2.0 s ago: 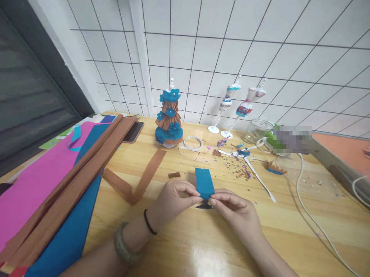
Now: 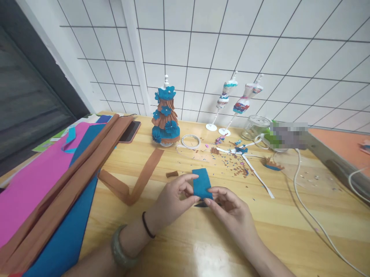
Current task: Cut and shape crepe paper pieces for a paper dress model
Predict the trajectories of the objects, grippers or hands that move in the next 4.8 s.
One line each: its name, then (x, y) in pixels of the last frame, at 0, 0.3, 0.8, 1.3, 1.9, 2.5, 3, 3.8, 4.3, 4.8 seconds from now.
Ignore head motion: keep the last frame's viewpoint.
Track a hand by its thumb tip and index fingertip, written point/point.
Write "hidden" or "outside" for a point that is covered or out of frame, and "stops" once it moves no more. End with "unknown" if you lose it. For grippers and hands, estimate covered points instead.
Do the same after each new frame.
blue crepe paper rectangle: (202, 183) (201, 182) (202, 182) (201, 184) (199, 187) (205, 181) (199, 175) (212, 217) (208, 220) (209, 219)
left hand: (197, 198)/(198, 177) (196, 198)/(200, 192) (197, 197)/(201, 195) (197, 197)/(201, 199) (198, 197)/(201, 202) (203, 194)/(201, 195) (190, 189)/(193, 188) (200, 203)/(206, 205) (205, 210)/(204, 202) (198, 207)/(201, 206)
right hand: (207, 201)/(208, 193) (208, 199)/(206, 195) (208, 199)/(203, 195) (207, 200)/(204, 200) (207, 201)/(204, 201) (214, 203)/(207, 201) (207, 198)/(208, 196) (212, 192)/(208, 189) (204, 202)/(201, 197) (209, 199)/(206, 191)

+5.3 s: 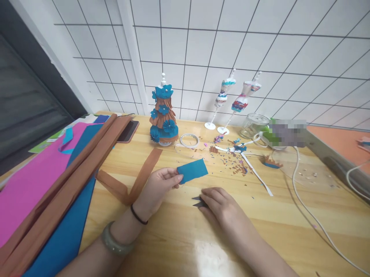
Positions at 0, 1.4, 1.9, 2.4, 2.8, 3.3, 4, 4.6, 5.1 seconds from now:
blue crepe paper rectangle: (193, 171) (190, 168) (194, 172) (194, 172) (201, 180) (200, 181) (202, 180) (203, 184) (203, 184)
yellow and black thread snips: (202, 202) (210, 218) (207, 211) (209, 213) (208, 211) (205, 206) (201, 199) stops
left hand: (184, 176)/(182, 175) (186, 178)/(182, 176) (192, 186)/(188, 180) (191, 183)/(188, 177) (197, 191)/(195, 182) (198, 191)/(197, 183) (198, 192)/(199, 188) (200, 196)/(199, 182) (200, 196)/(198, 183)
right hand: (202, 205)/(199, 199) (201, 202)/(190, 200) (202, 199)/(194, 204) (204, 198)/(195, 202) (204, 199)/(196, 203) (203, 197)/(197, 204) (202, 198)/(199, 206) (203, 198)/(210, 213) (202, 197)/(207, 211)

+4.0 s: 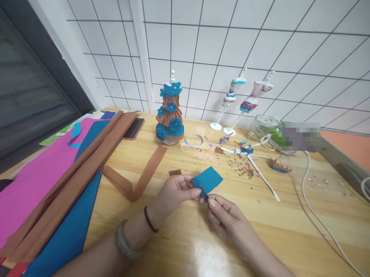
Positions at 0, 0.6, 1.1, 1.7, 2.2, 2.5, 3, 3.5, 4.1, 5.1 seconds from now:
blue crepe paper rectangle: (208, 180) (209, 184) (209, 184) (210, 182) (214, 182) (215, 183) (216, 184) (215, 183) (199, 190) (197, 188)
small blue crepe paper strip: hidden hidden hidden hidden hidden hidden hidden hidden (208, 210) (207, 194)
yellow and black thread snips: (208, 199) (209, 198) (208, 199) (208, 198) (209, 198) (210, 199) (211, 199) (211, 200) (231, 183) (225, 183)
left hand: (204, 192)/(204, 188) (206, 196)/(204, 182) (206, 196)/(203, 183) (204, 189)/(201, 184) (204, 192)/(202, 191) (205, 193)/(202, 192) (205, 195)/(202, 194) (205, 196)/(202, 194) (208, 201)/(203, 199) (194, 186)/(195, 182)
right hand: (207, 198)/(203, 207) (209, 199)/(214, 214) (208, 198)/(211, 211) (208, 199)/(204, 208) (209, 200)/(204, 209) (209, 201)/(206, 211) (209, 201)/(210, 216) (209, 200)/(207, 212) (223, 186)/(224, 179) (208, 201)/(205, 198)

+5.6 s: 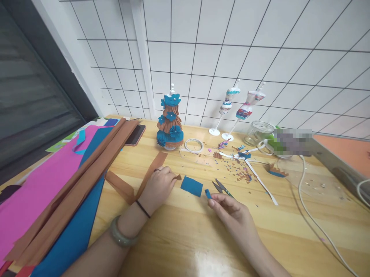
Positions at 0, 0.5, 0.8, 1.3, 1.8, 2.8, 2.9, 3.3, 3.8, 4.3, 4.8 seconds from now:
small blue crepe paper strip: (208, 195) (196, 210) (198, 210) (204, 206) (205, 207) (204, 208) (204, 208) (203, 210) stops
small brown crepe paper piece: (177, 178) (197, 190) (203, 196) (207, 197) (209, 197) (208, 201) stops
left hand: (176, 178)/(177, 181) (191, 191)/(197, 192) (196, 198)/(203, 200) (201, 202)/(208, 204) (203, 203)/(210, 205) (200, 203)/(209, 205) (200, 204)/(209, 206) (201, 205)/(210, 207) (201, 204)/(209, 206) (201, 204)/(209, 207) (201, 204)/(207, 210)
right hand: (210, 201)/(208, 200) (207, 213)/(197, 209) (208, 210)/(200, 207) (211, 204)/(210, 198) (211, 205)/(210, 198) (211, 205)/(214, 186) (211, 206)/(213, 186) (211, 208)/(210, 189) (214, 206)/(208, 206) (211, 206)/(209, 195) (211, 209)/(209, 187)

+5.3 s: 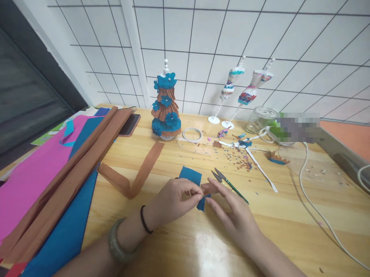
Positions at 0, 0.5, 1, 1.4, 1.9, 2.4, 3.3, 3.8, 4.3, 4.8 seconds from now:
small blue crepe paper strip: (202, 203) (202, 201) (202, 196) (201, 196) (201, 196) (207, 196) (201, 197) (202, 198) stops
left hand: (198, 195)/(204, 202) (199, 195)/(206, 203) (199, 198)/(205, 198) (199, 196)/(205, 198) (200, 197)/(208, 196) (202, 199)/(210, 194) (202, 201)/(206, 197) stops

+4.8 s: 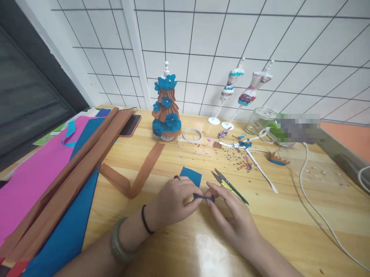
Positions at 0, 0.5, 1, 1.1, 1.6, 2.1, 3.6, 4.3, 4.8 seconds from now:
left hand: (200, 199)/(205, 198) (201, 201)/(204, 202) (205, 198)/(203, 200) (203, 199)/(204, 200) (205, 198)/(204, 199) (198, 194)/(202, 197) (200, 202)/(201, 204) (199, 202)/(197, 206) (200, 200)/(207, 199)
right hand: (212, 202)/(208, 184) (211, 205)/(207, 185) (208, 200)/(211, 183) (208, 201)/(210, 184) (208, 200)/(211, 181) (208, 192)/(201, 204) (205, 209)/(200, 203) (206, 207)/(204, 211) (209, 200)/(202, 193)

